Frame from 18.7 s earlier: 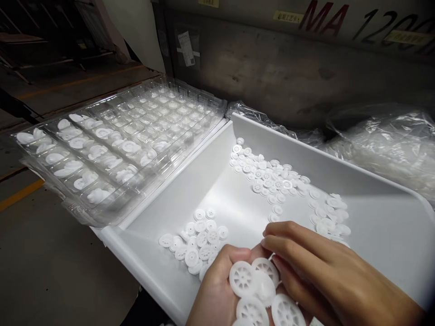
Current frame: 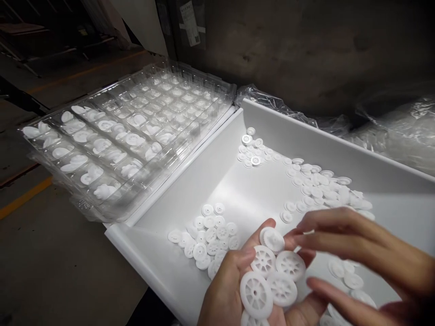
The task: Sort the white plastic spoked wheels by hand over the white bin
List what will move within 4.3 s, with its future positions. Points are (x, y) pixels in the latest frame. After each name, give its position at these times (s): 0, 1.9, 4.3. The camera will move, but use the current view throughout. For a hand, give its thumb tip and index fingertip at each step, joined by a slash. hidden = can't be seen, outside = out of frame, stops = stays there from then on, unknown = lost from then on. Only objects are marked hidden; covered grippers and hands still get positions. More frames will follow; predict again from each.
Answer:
handful of white plastic spoked wheels: (268, 276) (272, 280) (280, 291)
left hand: (253, 241)/(272, 219) (266, 313)/(277, 218) (268, 306)/(275, 223)

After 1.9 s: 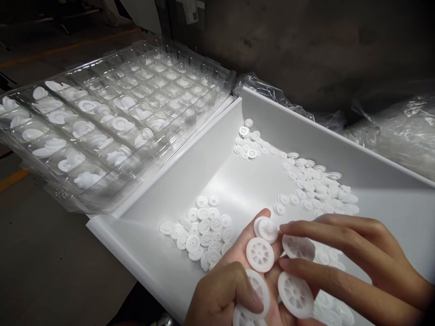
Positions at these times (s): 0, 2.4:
handful of white plastic spoked wheels: (268, 272) (275, 281)

